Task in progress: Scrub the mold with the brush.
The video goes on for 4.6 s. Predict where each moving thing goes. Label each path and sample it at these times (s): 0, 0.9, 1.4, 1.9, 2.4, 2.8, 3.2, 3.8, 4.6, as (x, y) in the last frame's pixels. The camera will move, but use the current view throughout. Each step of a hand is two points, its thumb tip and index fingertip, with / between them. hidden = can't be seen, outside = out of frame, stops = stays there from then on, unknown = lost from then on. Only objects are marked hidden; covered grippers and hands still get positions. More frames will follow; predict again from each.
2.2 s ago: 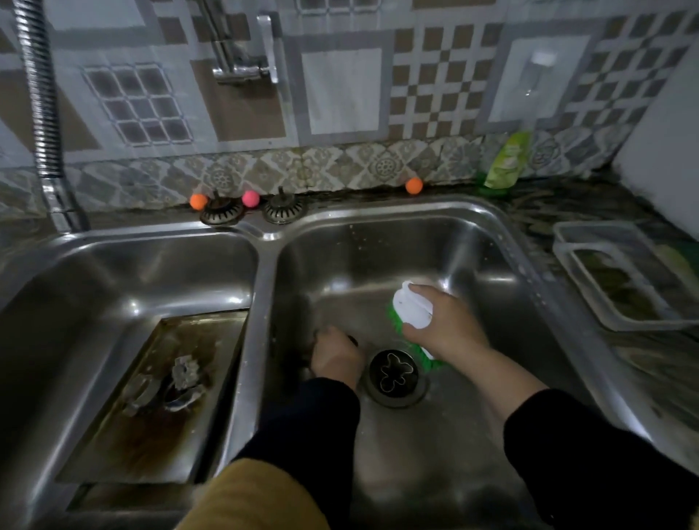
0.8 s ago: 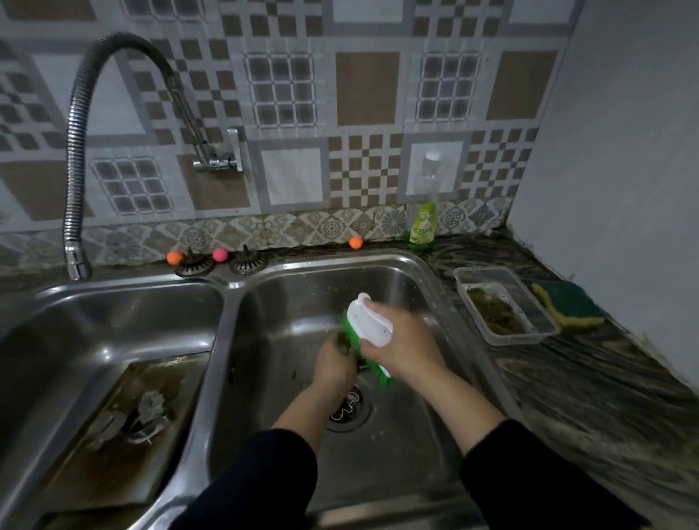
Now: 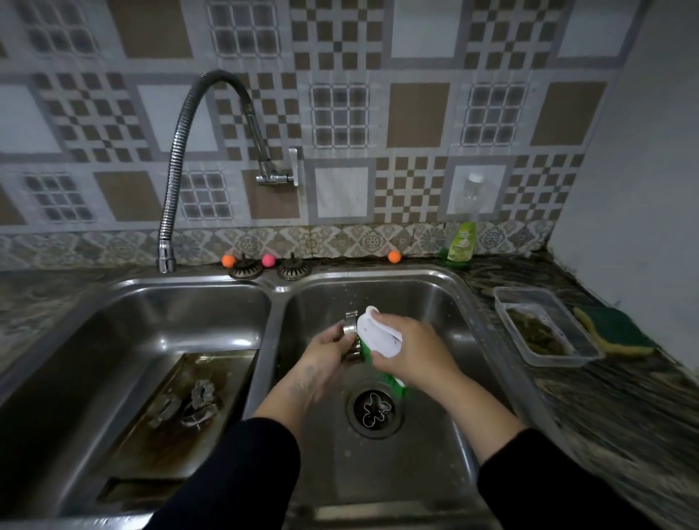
white scrub brush with green bristles: (380, 344) (370, 382) (381, 389) (495, 358) (535, 320) (527, 325) (532, 306) (406, 351) (387, 338)
small metal cookie cutter: (352, 331) (184, 429) (172, 444) (160, 461) stops
gingerbread man cookie cutter: (375, 410) (375, 410) (375, 410) (375, 410) (379, 408) (380, 407) (383, 393) (378, 346) (358, 353)
left hand: (352, 337)/(364, 328) (179, 450)/(199, 419) (207, 401)/(222, 391) (350, 377)/(360, 370) (379, 404)/(369, 386) (382, 410)/(373, 389) (393, 394)/(381, 388) (380, 336)/(385, 331) (366, 354)/(353, 333)
right hand: (373, 353)/(372, 307) (315, 399)/(327, 352) (316, 408)/(331, 358) (451, 362)/(462, 322) (521, 309)/(528, 280) (518, 312)/(526, 281) (523, 298)/(532, 265) (395, 346)/(407, 310) (375, 357)/(375, 309)

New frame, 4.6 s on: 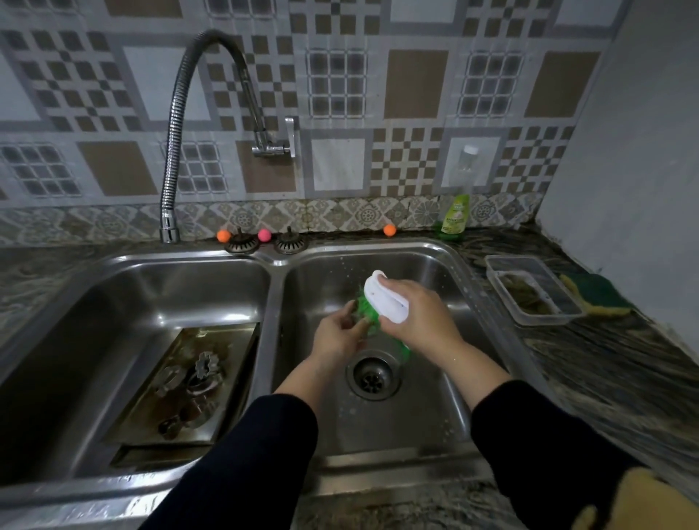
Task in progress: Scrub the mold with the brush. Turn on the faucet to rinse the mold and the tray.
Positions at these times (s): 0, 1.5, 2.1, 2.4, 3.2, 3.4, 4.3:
white scrub brush with green bristles: (384, 308) (410, 321) (494, 331) (539, 354) (565, 355) (565, 355) hidden
gingerbread man cookie cutter: (359, 320) (378, 338) (478, 349) (494, 350) (263, 365) (194, 383) (151, 385)
left hand: (369, 320)/(354, 302) (390, 354)/(387, 336) (494, 359)/(470, 357) (504, 358)/(484, 363) (287, 372)/(270, 372) (209, 394)/(201, 387) (150, 165)/(160, 144)
right hand: (379, 322)/(378, 276) (392, 335)/(400, 288) (514, 355)/(518, 303) (565, 369)/(573, 326) (310, 371)/(308, 348) (237, 363)/(244, 345) (256, 204)/(269, 194)

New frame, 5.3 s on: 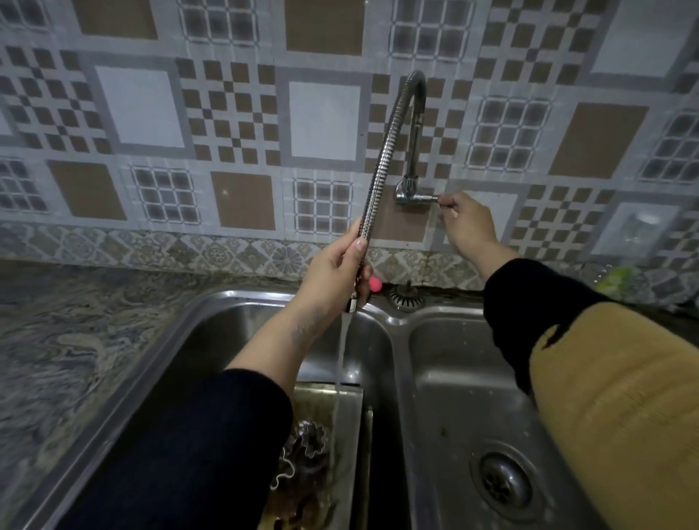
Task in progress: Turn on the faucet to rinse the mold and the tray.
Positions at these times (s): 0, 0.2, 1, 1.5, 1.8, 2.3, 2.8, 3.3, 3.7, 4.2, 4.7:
small metal cookie cutter: (284, 522) (284, 522) (303, 497) (328, 433) (330, 443) (327, 418) (385, 396) (534, 434) (535, 423) stops
flexible chrome faucet spout: (382, 169) (383, 164) (366, 216) stops
left hand: (363, 239)/(366, 203) (361, 243)/(366, 211) (291, 483)/(297, 470) (311, 412)/(325, 415) (314, 417)/(331, 425) (307, 417)/(329, 411) (365, 422)/(373, 383) (446, 430)/(414, 385) (441, 427)/(413, 383) (430, 434)/(412, 392) (290, 482)/(285, 431)
right hand: (444, 209)/(440, 202) (427, 236)/(429, 215) (322, 490)/(315, 488) (343, 425)/(337, 429) (335, 444)/(342, 448) (330, 408)/(328, 414) (390, 420)/(384, 386) (537, 445)/(540, 434) (528, 435)/(536, 428) (456, 422)/(451, 397) (318, 425)/(325, 410)

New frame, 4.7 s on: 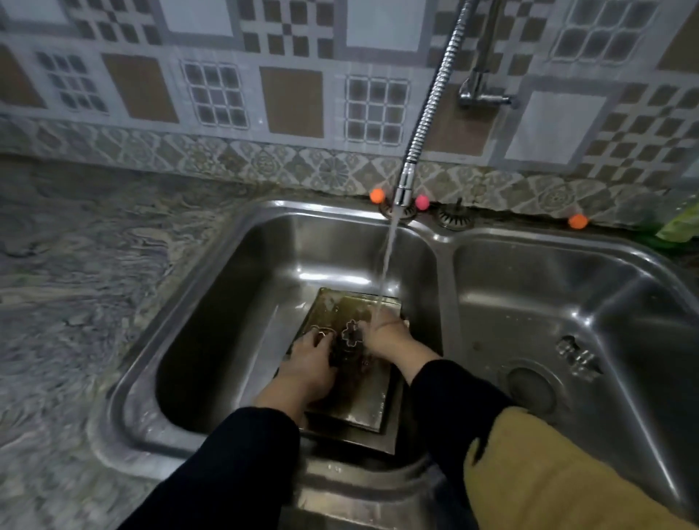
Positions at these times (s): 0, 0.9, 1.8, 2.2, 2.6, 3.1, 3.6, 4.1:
flower-shaped metal cookie cutter: (352, 333) (364, 333) (404, 320) (533, 348) (578, 377) (581, 371) (584, 364) (584, 364)
left hand: (334, 366)/(330, 327) (358, 308)/(372, 317) (388, 326)/(387, 313) (470, 340)/(439, 303) (462, 335)/(440, 297) (468, 335)/(441, 298) (327, 360)/(317, 330) (324, 339)/(326, 344)
right hand: (361, 322)/(367, 313) (359, 350)/(357, 345) (396, 344)/(396, 308) (517, 367)/(531, 346) (576, 393)/(576, 383) (550, 376)/(544, 355) (343, 364)/(336, 346) (337, 338)/(331, 338)

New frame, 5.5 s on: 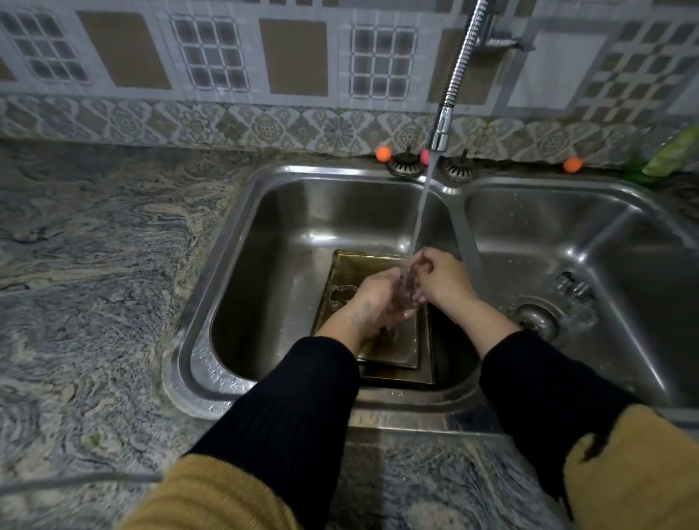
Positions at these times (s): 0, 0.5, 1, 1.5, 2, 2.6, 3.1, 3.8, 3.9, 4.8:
gingerbread man cookie cutter: (408, 282) (467, 254) (592, 321) (593, 320) (599, 327) stops
round metal cookie cutter: (373, 297) (373, 297) (373, 297) (373, 297) (371, 300) (368, 304) (396, 284) (400, 277) (410, 273) (598, 302)
left hand: (399, 274)/(416, 278) (456, 250)/(470, 242) (499, 278)/(471, 242) (499, 276)/(472, 241) (435, 292)/(429, 282) (360, 308)/(359, 297) (394, 267)/(412, 282) (380, 264)/(402, 259) (388, 261)/(413, 251) (508, 275)/(475, 237)
right hand: (423, 263)/(409, 269) (474, 234)/(475, 232) (591, 312)/(600, 316) (588, 316)/(593, 311) (465, 268)/(460, 253) (378, 305)/(383, 299) (401, 304)/(394, 300) (395, 284)/(393, 261) (397, 294)/(401, 255) (591, 310)/(599, 308)

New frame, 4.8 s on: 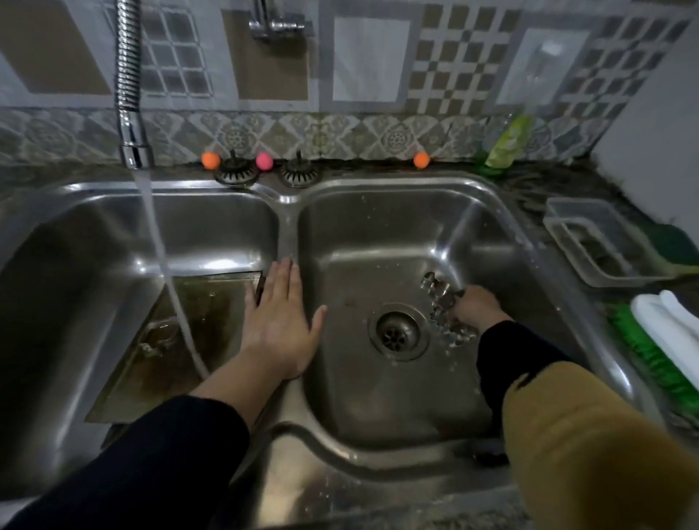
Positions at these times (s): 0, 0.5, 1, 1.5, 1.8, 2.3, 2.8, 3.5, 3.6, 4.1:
angular metal cookie cutter: (161, 337) (161, 337) (161, 337) (163, 335) (165, 338) (195, 331) (188, 325) (453, 304) (455, 302) hidden
left hand: (324, 298)/(290, 256) (323, 298)/(293, 256) (207, 333)/(215, 318) (152, 356)/(169, 330) (166, 335)/(167, 336) (187, 336)/(197, 318) (175, 307)/(168, 310) (326, 307)/(302, 267) stops
right hand: (446, 313)/(457, 308) (431, 315)/(430, 294) (203, 309)/(214, 281) (172, 347)/(169, 329) (166, 331)/(166, 342) (185, 335)/(185, 320) (175, 316)/(174, 321) (441, 313)/(450, 312) (445, 308)/(455, 307) (433, 319)/(434, 293)

